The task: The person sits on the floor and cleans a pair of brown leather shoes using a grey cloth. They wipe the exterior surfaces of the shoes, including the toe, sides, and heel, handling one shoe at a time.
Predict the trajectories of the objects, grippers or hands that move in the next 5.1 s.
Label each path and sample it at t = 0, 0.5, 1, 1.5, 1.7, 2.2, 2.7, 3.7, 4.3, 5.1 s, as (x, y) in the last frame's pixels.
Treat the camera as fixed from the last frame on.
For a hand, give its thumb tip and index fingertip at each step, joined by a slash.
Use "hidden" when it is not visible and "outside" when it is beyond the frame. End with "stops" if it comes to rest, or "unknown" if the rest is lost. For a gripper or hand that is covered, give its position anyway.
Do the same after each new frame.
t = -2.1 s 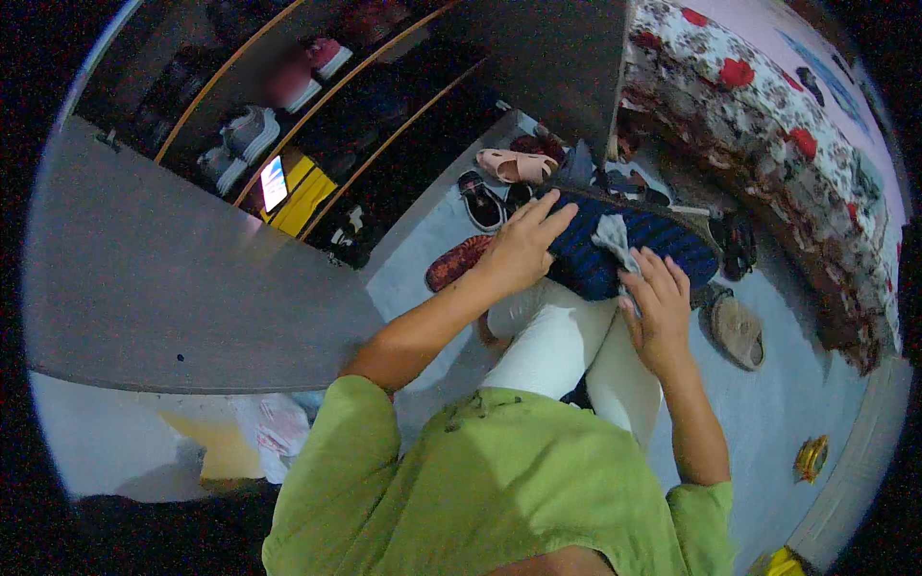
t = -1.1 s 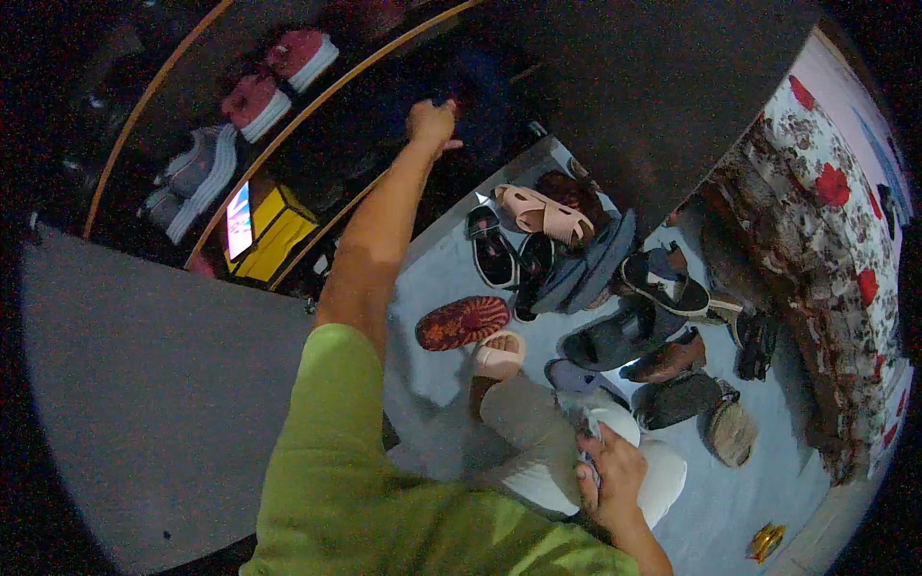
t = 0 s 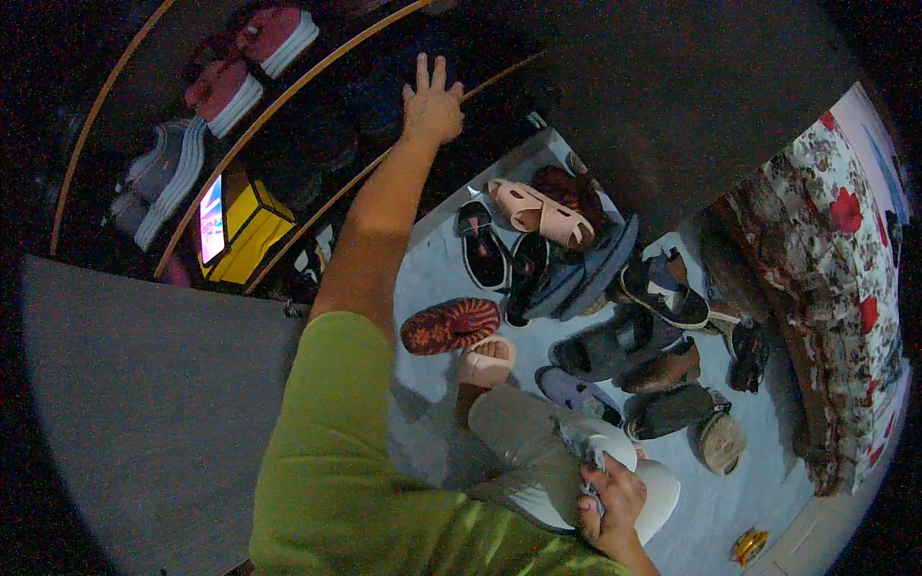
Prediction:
grey cloth: (586, 455) (587, 457) (589, 458) (593, 474) (598, 493) (593, 516) (597, 532) (595, 515) (598, 507) (590, 509)
nested pair of blue slides: (588, 272) (588, 272) (588, 272) (588, 272) (588, 272) (588, 272) (588, 272) (588, 272) (614, 278) (651, 362)
left hand: (456, 113)/(457, 84) (388, 96)/(382, 61) (423, 104)/(411, 69) (493, 367)/(500, 336) (480, 367)/(481, 339) (478, 428)/(484, 404) (464, 445)/(471, 427) (524, 351)/(521, 330) (581, 291)/(566, 256) (578, 355)/(585, 336)
right hand: (581, 496)/(585, 474) (581, 498)/(585, 475) (576, 506)/(587, 477) (578, 522)/(594, 494) (581, 533)/(596, 509) (581, 543)/(590, 526) (583, 553)/(591, 536) (587, 555)/(598, 532) (590, 554)/(601, 526) (585, 554)/(594, 529)

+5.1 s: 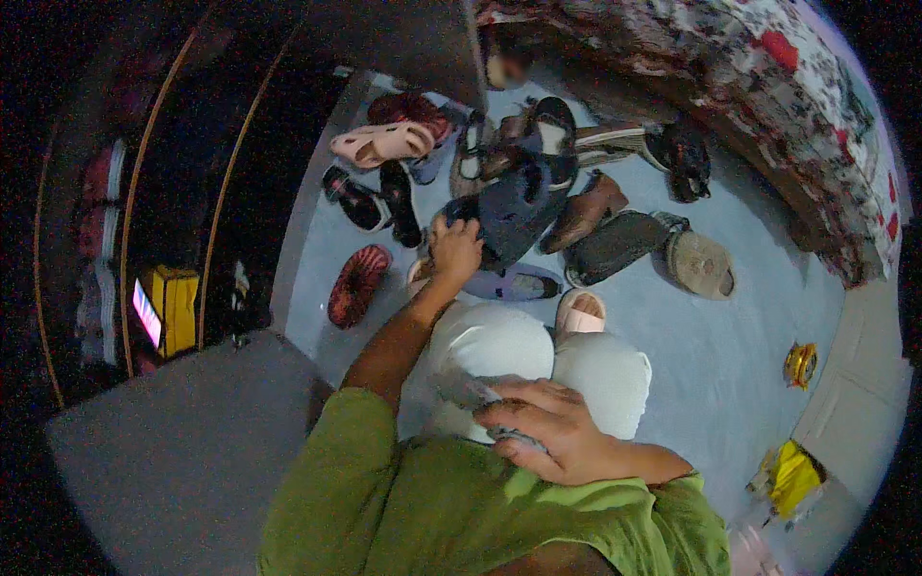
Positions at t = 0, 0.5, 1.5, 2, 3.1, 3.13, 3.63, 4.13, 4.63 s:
grey cloth: (473, 392) (475, 390) (479, 395) (469, 393) (477, 382) (476, 381) (474, 392) (485, 386) (498, 389)
nested pair of blue slides: (511, 209) (499, 220) (481, 245) (471, 237) stops
left hand: (480, 245)/(476, 224) (467, 252)/(457, 217) (467, 274)/(458, 246) (392, 274)/(370, 255) (430, 232)/(407, 211) (437, 229)/(414, 209) (485, 233)/(471, 225) (513, 182)/(498, 148) (475, 192)/(470, 188)

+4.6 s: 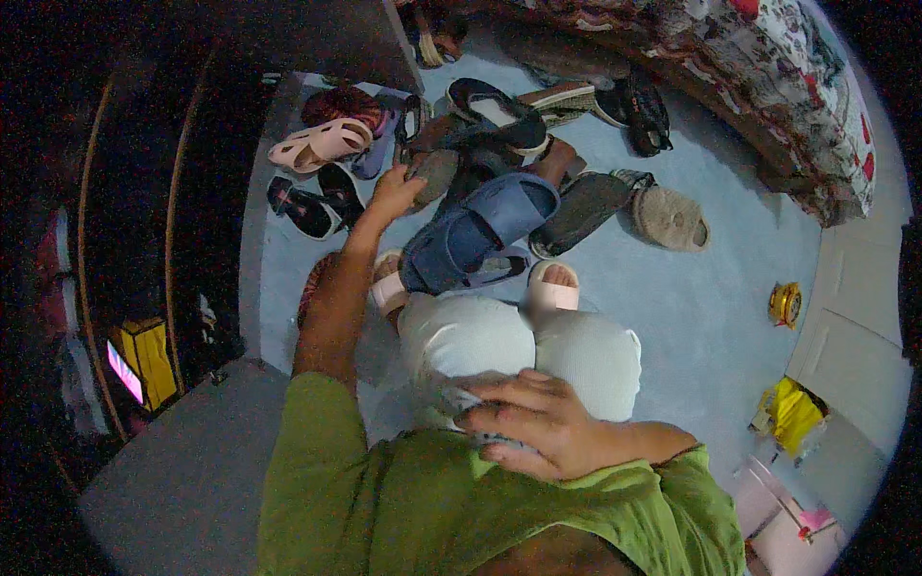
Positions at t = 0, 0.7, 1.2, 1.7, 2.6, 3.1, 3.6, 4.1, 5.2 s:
grey cloth: (468, 400) (597, 340) (709, 403) (589, 491) (591, 309) (642, 295) (672, 349) (663, 351) (617, 413)
brown leather lace-up shoe: (436, 137) (436, 568) (580, 537) (489, 531) (518, 501) (542, 499) (572, 531) (564, 502) (521, 491)
left hand: (420, 178)/(416, 175) (399, 413)/(372, 386) (406, 402)/(431, 327) (361, 395)/(536, 354) (453, 362)/(569, 394) (440, 481)/(454, 430) (516, 505)/(496, 434) (575, 447)/(586, 395) (565, 368)/(593, 355)
right hand: (487, 458)/(469, 423) (685, 295)/(624, 261) (697, 508)/(691, 388) (561, 542)/(574, 481) (566, 342)/(565, 277) (623, 291)/(630, 261) (647, 349)/(664, 313) (647, 354)/(666, 322) (590, 355)/(599, 319)

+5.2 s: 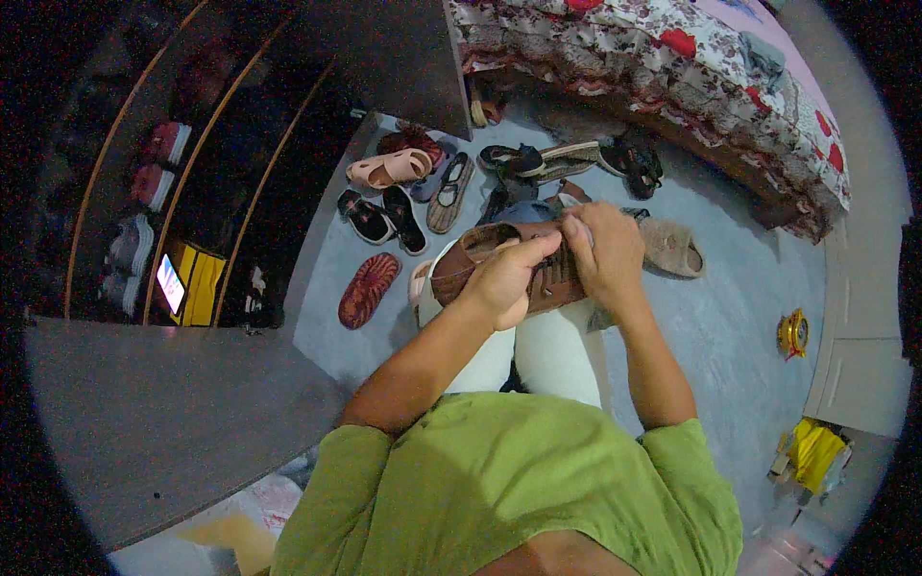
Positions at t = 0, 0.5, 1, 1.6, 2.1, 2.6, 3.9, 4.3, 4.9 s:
grey cloth: (602, 295) (571, 212) (620, 269) (593, 218) (573, 236) (551, 256) (505, 264) (457, 304) (497, 296)
brown leather lace-up shoe: (519, 268) (529, 252) (531, 259) (535, 267) (526, 280) (526, 278) (534, 291) (549, 283) (527, 285)
left hand: (553, 232)/(572, 229) (543, 211)/(577, 223) (536, 211)/(575, 224) (568, 260)/(587, 247) (561, 324)/(569, 285) (562, 297)/(572, 288) (566, 342)/(563, 339) (566, 331)/(573, 327) (576, 338)/(584, 313)
right hand: (569, 224)/(576, 215) (542, 276)/(568, 222) (552, 204)/(563, 215) (600, 231)/(589, 215) (494, 288)/(499, 278) (531, 271)/(546, 251) (477, 247)/(470, 243) (465, 328)/(450, 287) (507, 323)/(495, 272)

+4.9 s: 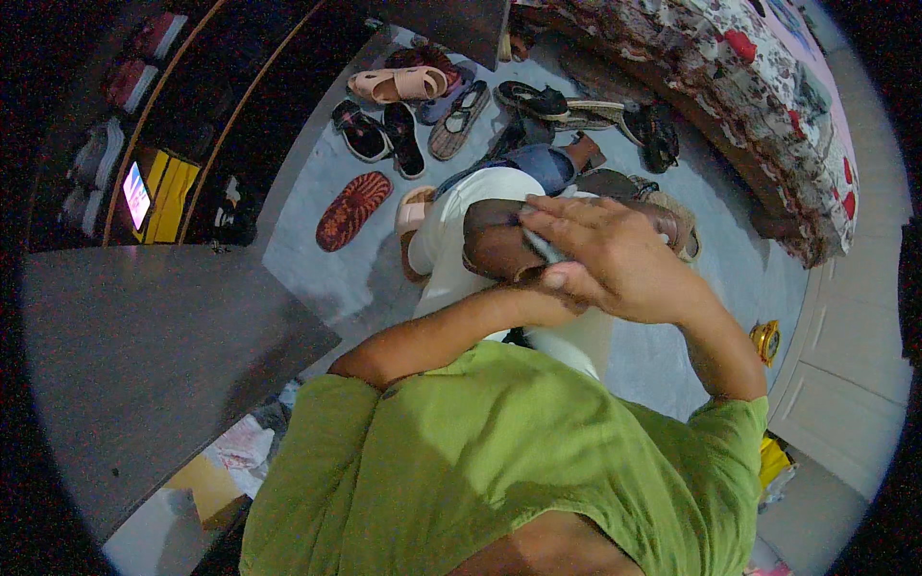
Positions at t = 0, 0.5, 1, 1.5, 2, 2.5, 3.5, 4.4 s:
grey cloth: (542, 245) (501, 201) (507, 259) (626, 226) (636, 194) (634, 204) (639, 205) (661, 196)
brown leather lace-up shoe: (555, 235) (593, 238) (598, 231) (560, 222) (565, 212) (565, 210) (569, 212) (571, 217)
left hand: (599, 303)/(609, 277) (586, 304)/(597, 282) (584, 301)/(596, 284) (614, 249)/(629, 219) (609, 218)/(617, 201) (615, 202)/(627, 188) (615, 203)/(632, 192) (631, 242)/(642, 211)
right hand: (551, 278)/(540, 216) (450, 308)/(429, 255) (505, 310)/(493, 222) (604, 245)/(626, 179) (623, 178)/(631, 164) (601, 250)/(632, 189) (614, 225)/(645, 179) (651, 180)/(655, 182)

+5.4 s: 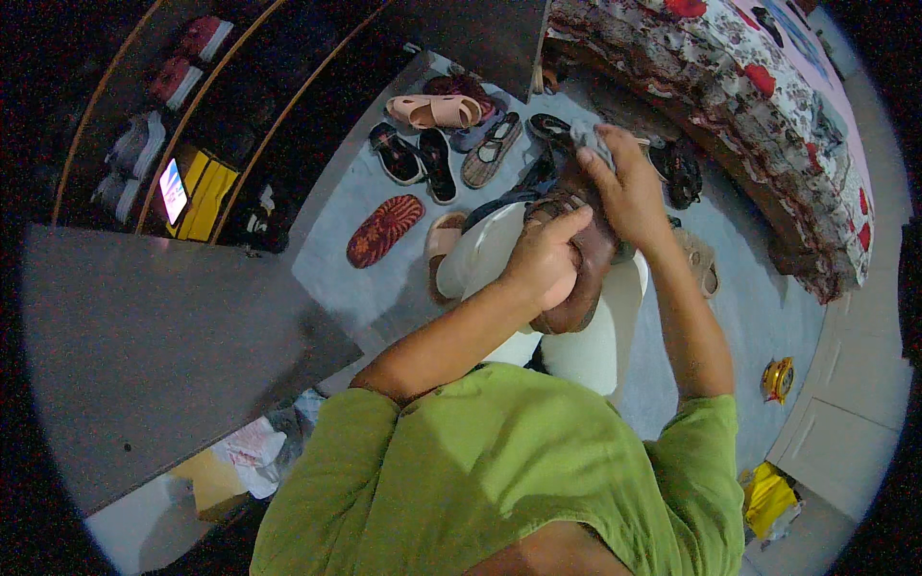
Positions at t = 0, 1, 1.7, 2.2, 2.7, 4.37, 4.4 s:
grey cloth: (591, 144) (596, 150) (566, 224) (609, 146) (608, 158) (620, 176) (620, 176)
left hand: (586, 209)/(594, 190) (575, 187)/(601, 184) (541, 182)/(594, 185) (548, 180)/(601, 182) stops
right hand: (584, 154)/(600, 135) (595, 152)/(599, 144) (554, 242)/(566, 190) (575, 155)/(583, 157) (608, 198)/(612, 170) (615, 202)/(626, 168) (611, 207)/(623, 172)

